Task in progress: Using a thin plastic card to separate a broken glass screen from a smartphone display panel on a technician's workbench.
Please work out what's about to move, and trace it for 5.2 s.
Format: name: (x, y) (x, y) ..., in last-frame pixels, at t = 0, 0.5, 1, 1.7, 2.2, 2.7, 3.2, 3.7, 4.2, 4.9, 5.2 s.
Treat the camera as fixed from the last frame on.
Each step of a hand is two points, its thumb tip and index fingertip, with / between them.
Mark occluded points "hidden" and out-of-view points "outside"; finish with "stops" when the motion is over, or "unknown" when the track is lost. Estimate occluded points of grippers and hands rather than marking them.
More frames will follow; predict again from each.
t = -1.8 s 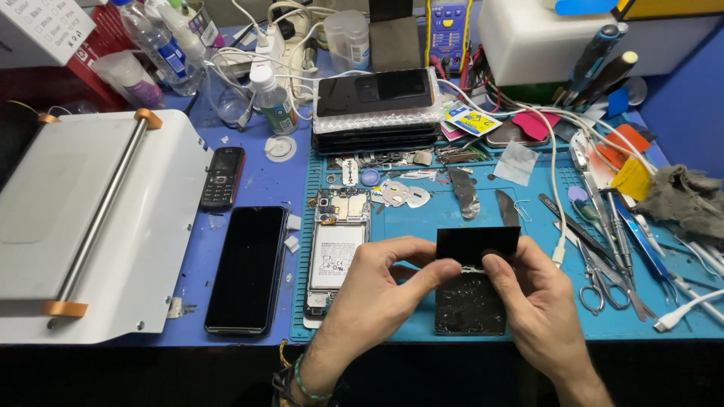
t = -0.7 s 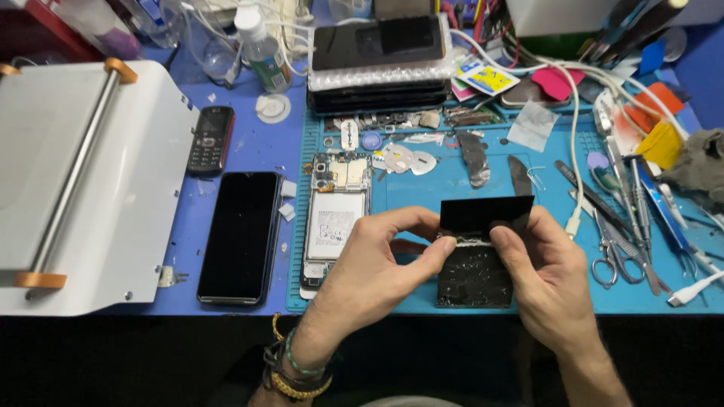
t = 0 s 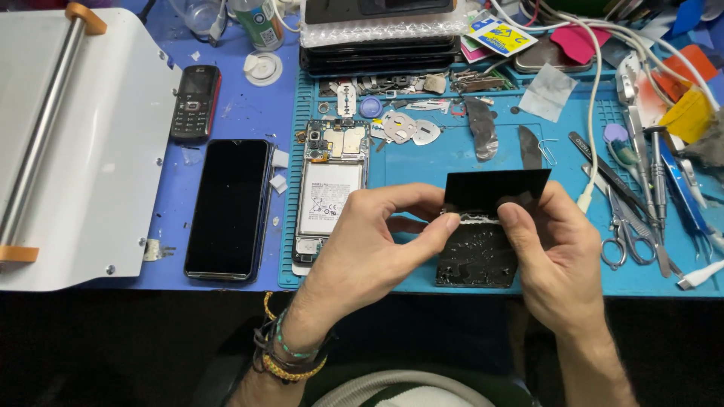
left hand: (450, 227)/(459, 217) (448, 225)/(449, 218) (444, 216)/(447, 208) (446, 221)/(450, 216) (444, 215)/(446, 216) (443, 211)/(448, 208) (433, 207)/(444, 205) (440, 236)/(454, 220) (440, 229)/(445, 220) (443, 236)/(444, 228) (451, 208)/(448, 229)

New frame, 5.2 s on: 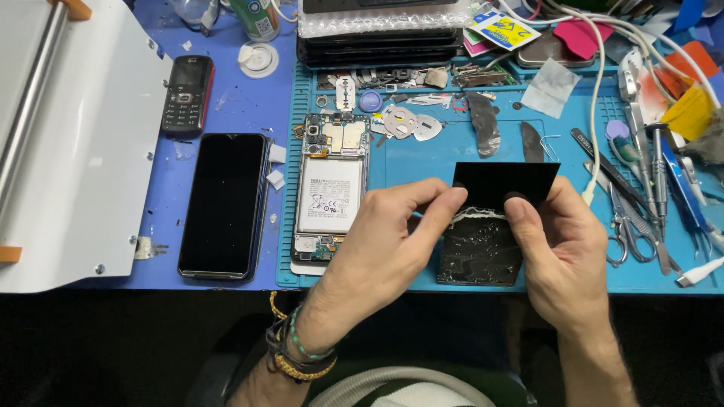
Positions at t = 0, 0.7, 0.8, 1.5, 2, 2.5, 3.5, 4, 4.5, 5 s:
left hand: (458, 201)/(454, 222) (463, 206)/(461, 219) (464, 214)/(459, 221) (466, 214)/(454, 223) (454, 200)/(463, 208) (459, 223)/(458, 157) (450, 239)/(455, 214) (452, 239)/(459, 212) (455, 240)/(461, 223) (455, 239)/(458, 217)
right hand: (511, 209)/(507, 198) (513, 210)/(507, 195) (511, 208)/(506, 196) (513, 210)/(508, 197) (512, 210)/(509, 196) (513, 207)/(510, 195) (467, 215)/(498, 165) (461, 206)/(502, 170) (463, 212)/(496, 163) (478, 229)/(494, 176)

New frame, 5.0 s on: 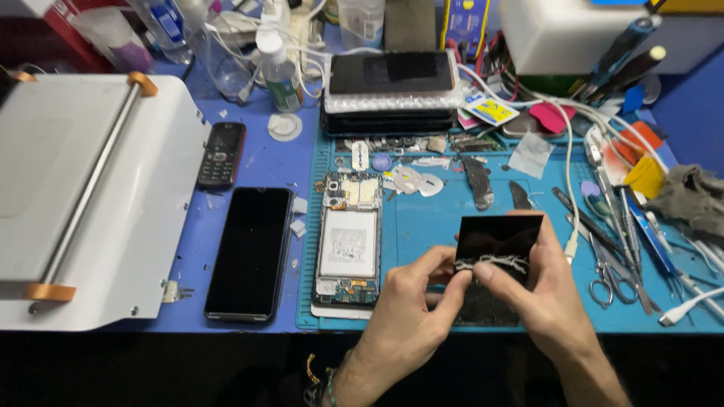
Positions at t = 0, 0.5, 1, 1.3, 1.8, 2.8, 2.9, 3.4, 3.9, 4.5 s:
right hand: (483, 275)/(493, 229) (480, 275)/(497, 218) (479, 271)/(495, 219) (477, 255)/(497, 229) (491, 262)/(502, 224) (491, 273)/(516, 216) (493, 269)/(512, 209) (495, 270)/(513, 226) (494, 274)/(523, 222) (498, 274)/(526, 220)

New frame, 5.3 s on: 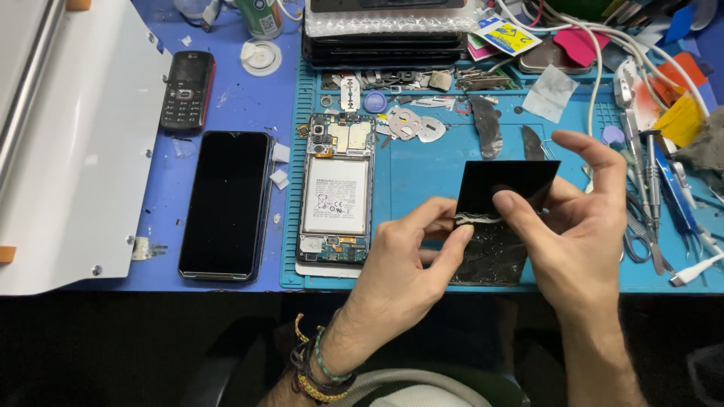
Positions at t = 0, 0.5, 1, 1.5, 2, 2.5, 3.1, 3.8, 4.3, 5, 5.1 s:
right hand: (505, 205)/(563, 139) (518, 220)/(546, 152) (506, 231)/(542, 167) (497, 233)/(529, 171) (503, 228)/(537, 171) (510, 226)/(553, 170) (510, 228)/(553, 176) (523, 228)/(565, 177) (527, 228)/(575, 178) (538, 216)/(532, 207) (519, 205)/(522, 210)

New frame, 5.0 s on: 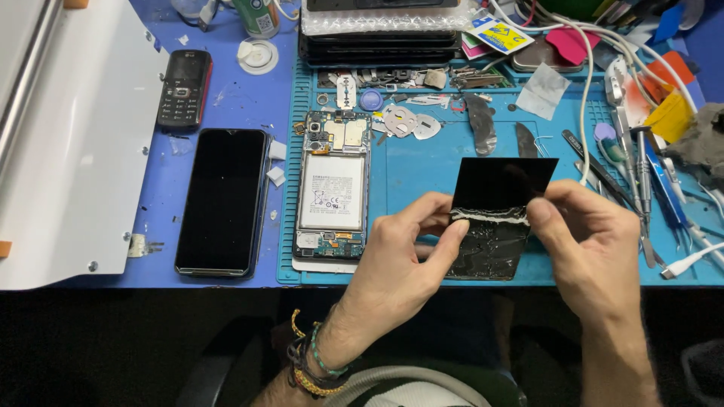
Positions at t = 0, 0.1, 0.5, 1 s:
right hand: (531, 210)/(526, 201) (513, 199)/(516, 204) (523, 223)/(520, 198) (526, 228)/(524, 204)

